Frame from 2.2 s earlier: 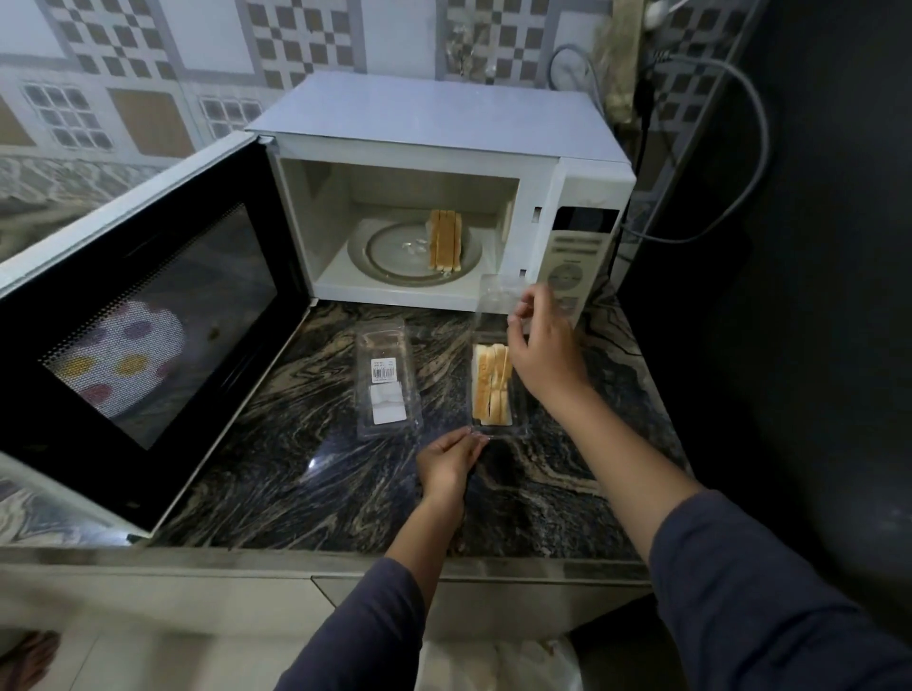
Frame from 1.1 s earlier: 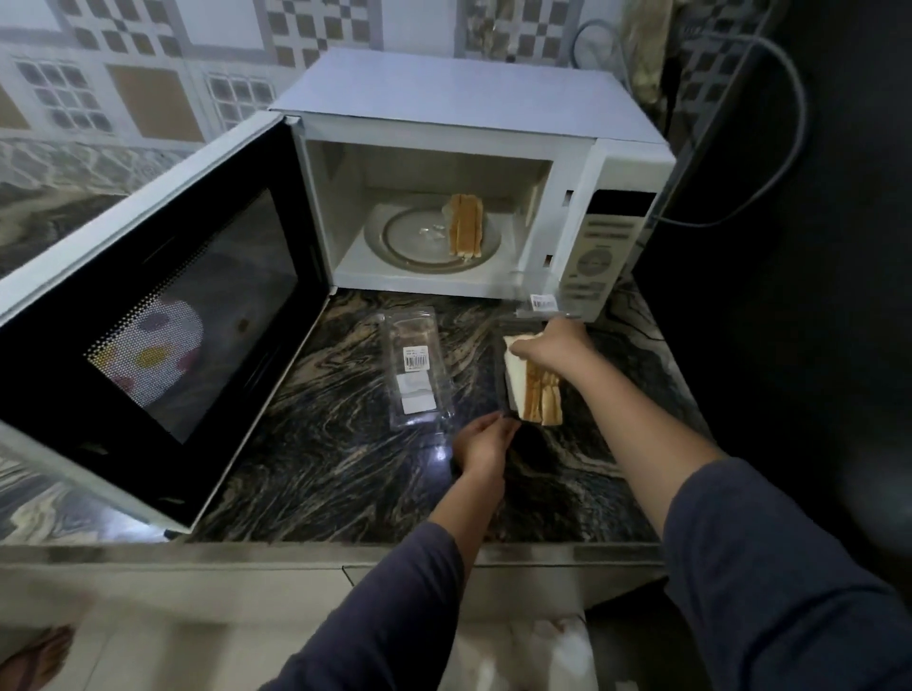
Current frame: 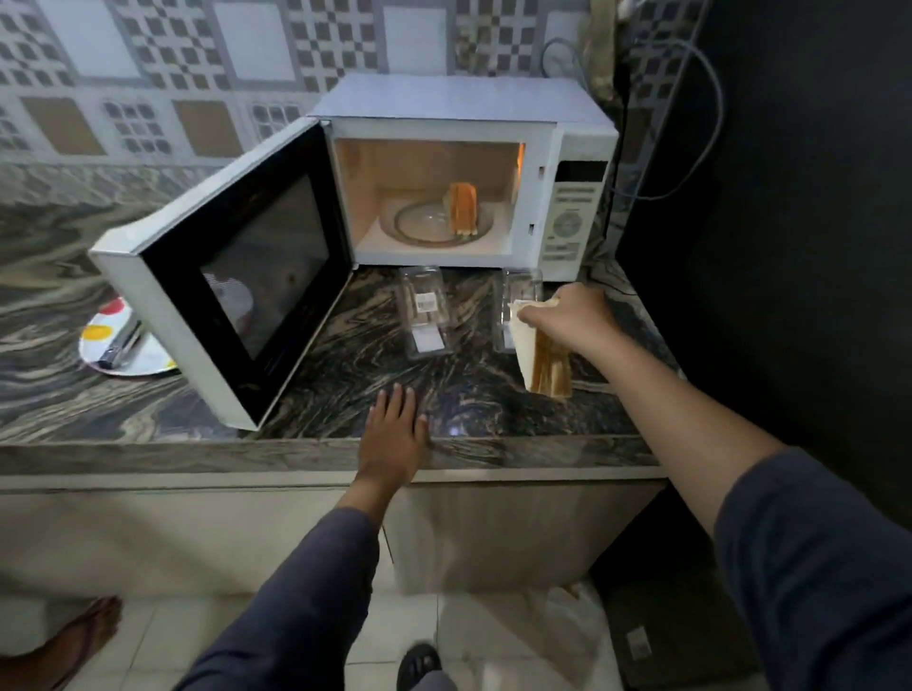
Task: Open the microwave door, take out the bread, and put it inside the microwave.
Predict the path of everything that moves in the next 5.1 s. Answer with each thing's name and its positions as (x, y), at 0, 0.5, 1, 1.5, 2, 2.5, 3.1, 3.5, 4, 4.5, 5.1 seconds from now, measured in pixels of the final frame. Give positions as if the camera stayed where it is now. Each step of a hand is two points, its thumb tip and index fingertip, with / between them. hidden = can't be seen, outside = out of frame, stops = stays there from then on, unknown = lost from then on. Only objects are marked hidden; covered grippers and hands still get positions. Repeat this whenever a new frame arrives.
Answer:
triangular bread sandwich: (542, 350) (452, 226) (437, 213) (439, 219) (438, 214) stops
clear plastic sandwich box: (425, 312) (425, 312) (425, 312) (425, 312) (425, 312) (425, 312) (431, 329) stops
left hand: (423, 411)/(407, 387) (385, 325)/(381, 310) (390, 306)/(386, 295) (390, 301)/(384, 283) (391, 301)/(384, 285) (386, 321)/(401, 329) (414, 370)/(414, 365) (409, 361)/(401, 368) (493, 326)/(489, 360) (503, 349)/(506, 348) (505, 332)/(500, 351)
right hand: (515, 311)/(542, 317) (432, 189)/(457, 199) (408, 178)/(433, 183) (418, 188)/(435, 180) (425, 193)/(441, 181) (444, 291)/(454, 288) (454, 369)/(456, 362) (454, 364)/(453, 364) (572, 343)/(560, 359) (537, 346)/(533, 346) (544, 345)/(546, 353)

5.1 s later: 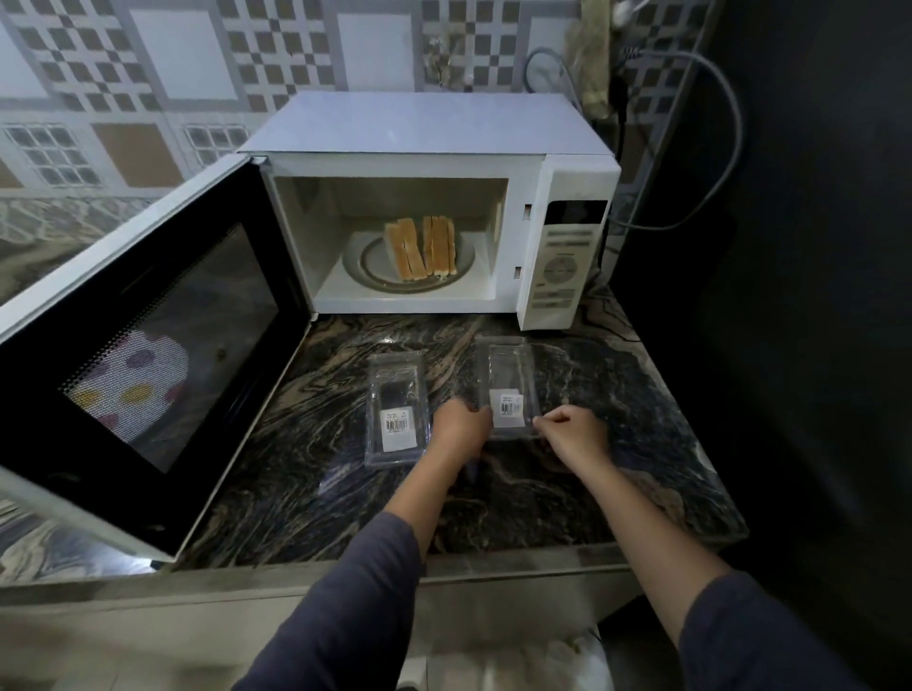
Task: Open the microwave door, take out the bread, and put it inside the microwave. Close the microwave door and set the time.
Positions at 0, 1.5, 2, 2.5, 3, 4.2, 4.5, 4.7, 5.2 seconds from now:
clear plastic sandwich box: (396, 409) (394, 391) (385, 215) (381, 82) (387, 101) (390, 92) stops
clear plastic sandwich box: (506, 388) (524, 368) (561, 202) (507, 78) (488, 96) stops
white microwave door with dark window: (160, 349) (160, 349) (160, 349) (160, 349) (160, 349) (180, 375) (191, 357) (210, 359) (366, 312)
left hand: (488, 407)/(483, 429) (432, 414)/(388, 379) (439, 231)/(361, 197) (420, 87)/(341, 63) (423, 89)/(347, 79) outside outside (41, 461)/(87, 454) (436, 359)/(455, 379)
right hand: (535, 418)/(538, 426) (498, 394)/(553, 354) (521, 235)/(595, 183) (474, 86)/(537, 64) (457, 98)/(517, 86) (86, 179)/(115, 151) outside outside (478, 296)/(453, 265)

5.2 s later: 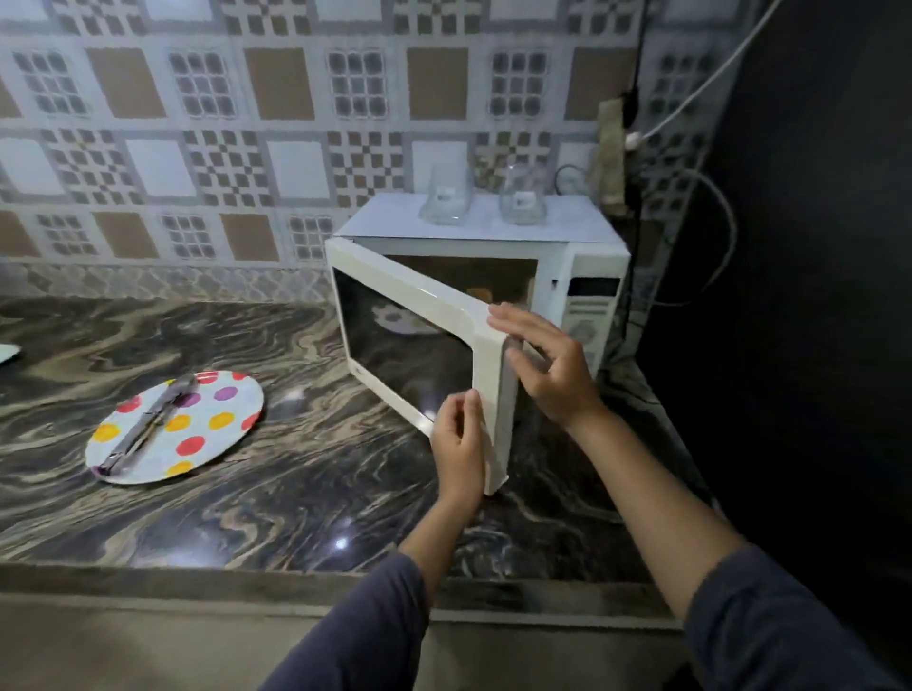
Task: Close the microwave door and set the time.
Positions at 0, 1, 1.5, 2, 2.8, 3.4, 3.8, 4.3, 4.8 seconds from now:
white microwave door with dark window: (418, 356) (429, 324) (428, 322) (434, 317) (445, 299) stops
left hand: (472, 393)/(486, 410) (547, 335)/(543, 349) (548, 331)/(541, 340) (548, 328)/(541, 337) (547, 330)/(542, 345) (548, 329)/(544, 342) (548, 329)/(544, 342) (518, 407)/(505, 386) (509, 415)/(499, 391)
right hand: (507, 341)/(489, 319) (554, 276)/(581, 233) (555, 269)/(582, 236) (560, 277)/(582, 234) (571, 358)/(600, 323) (571, 345)/(594, 333) (575, 341)/(590, 331) (589, 394)/(592, 386) (570, 418)/(575, 398)

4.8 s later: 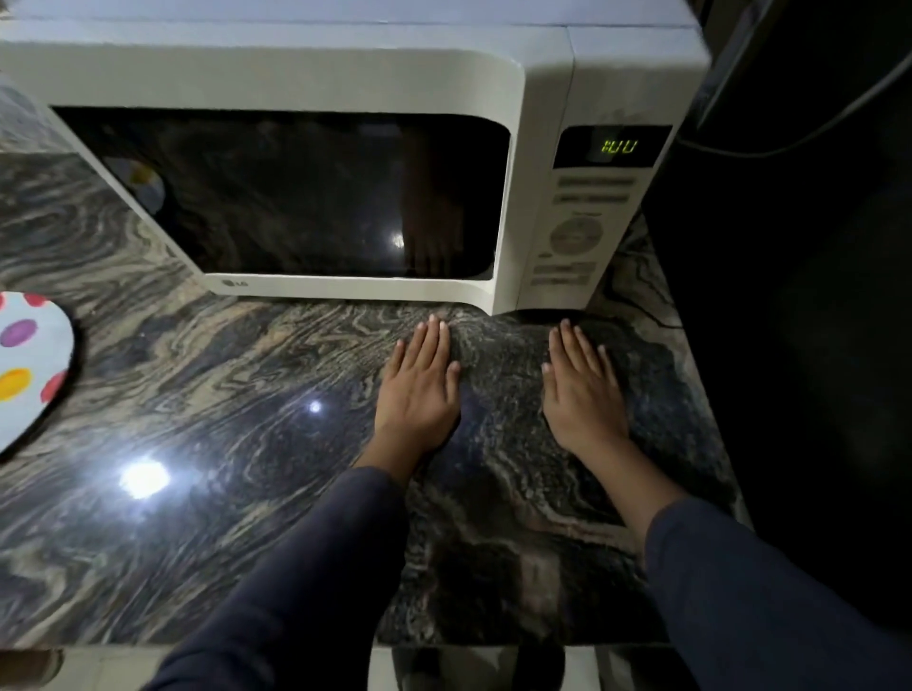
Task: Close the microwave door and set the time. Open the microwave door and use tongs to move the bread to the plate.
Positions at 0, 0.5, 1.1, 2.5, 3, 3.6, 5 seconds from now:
white microwave door with dark window: (292, 185) (292, 185) (292, 185) (292, 185) (292, 185) (299, 196) (244, 362)
left hand: (453, 363)/(442, 318) (455, 362)/(442, 316) (455, 363)/(443, 318) (455, 365)/(443, 315) (454, 364)/(442, 317) (490, 300)/(476, 288) (442, 460)/(428, 449)
right hand: (546, 360)/(557, 323) (547, 361)/(556, 323) (547, 365)/(556, 324) (556, 323)/(585, 303) (554, 280)/(596, 253) (619, 151)/(688, 90) (426, 198)/(402, 161)

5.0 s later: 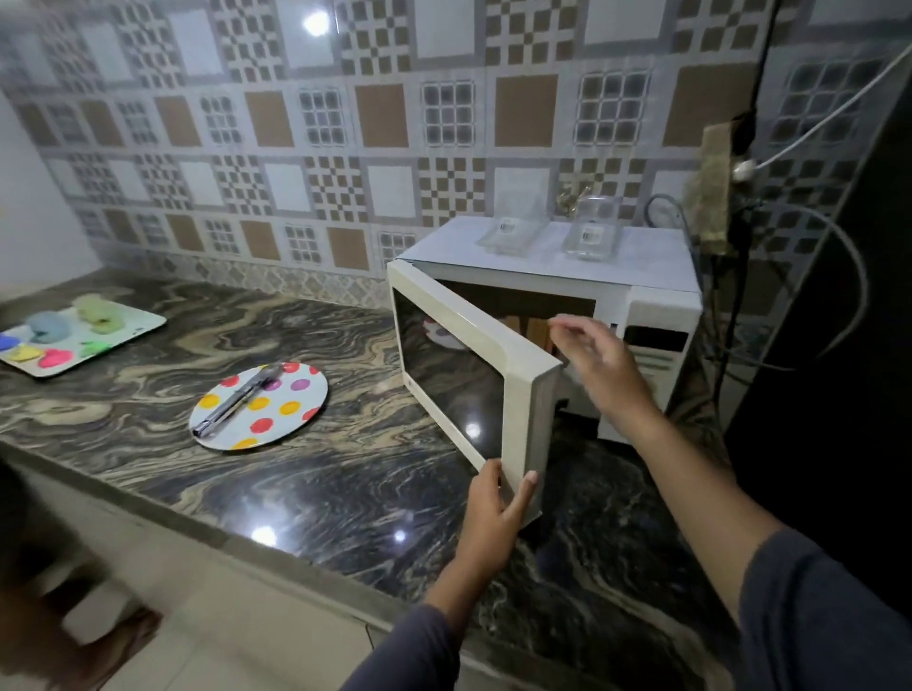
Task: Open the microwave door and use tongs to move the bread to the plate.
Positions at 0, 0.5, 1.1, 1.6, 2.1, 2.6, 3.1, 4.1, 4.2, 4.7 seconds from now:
white microwave door with dark window: (463, 382) (336, 417) (261, 402) (254, 394) (227, 390) (327, 384) stops
white plate with colorful polka dots: (259, 406) (259, 406) (259, 406) (259, 406) (259, 406) (280, 409) (324, 438) (223, 558) (211, 592) outside
metal tongs: (235, 402) (235, 402) (235, 402) (235, 402) (235, 402) (235, 402) (245, 405) (89, 521) (76, 551) outside
left hand: (533, 469)/(524, 473) (348, 509)/(357, 498) (228, 471)/(257, 460) (215, 466)/(241, 459) (195, 465)/(222, 463) (153, 411)/(170, 404) (210, 406)/(224, 390) (70, 496)/(104, 466) (57, 523)/(97, 490) (81, 678)/(129, 640)
right hand: (553, 329)/(546, 319) (322, 425)/(317, 395) (178, 393)/(190, 374) (174, 395)/(185, 373) (135, 405)/(154, 363) (200, 407)/(220, 385) (299, 414)/(316, 404) (119, 579)/(162, 549) (90, 634)/(139, 599) outside

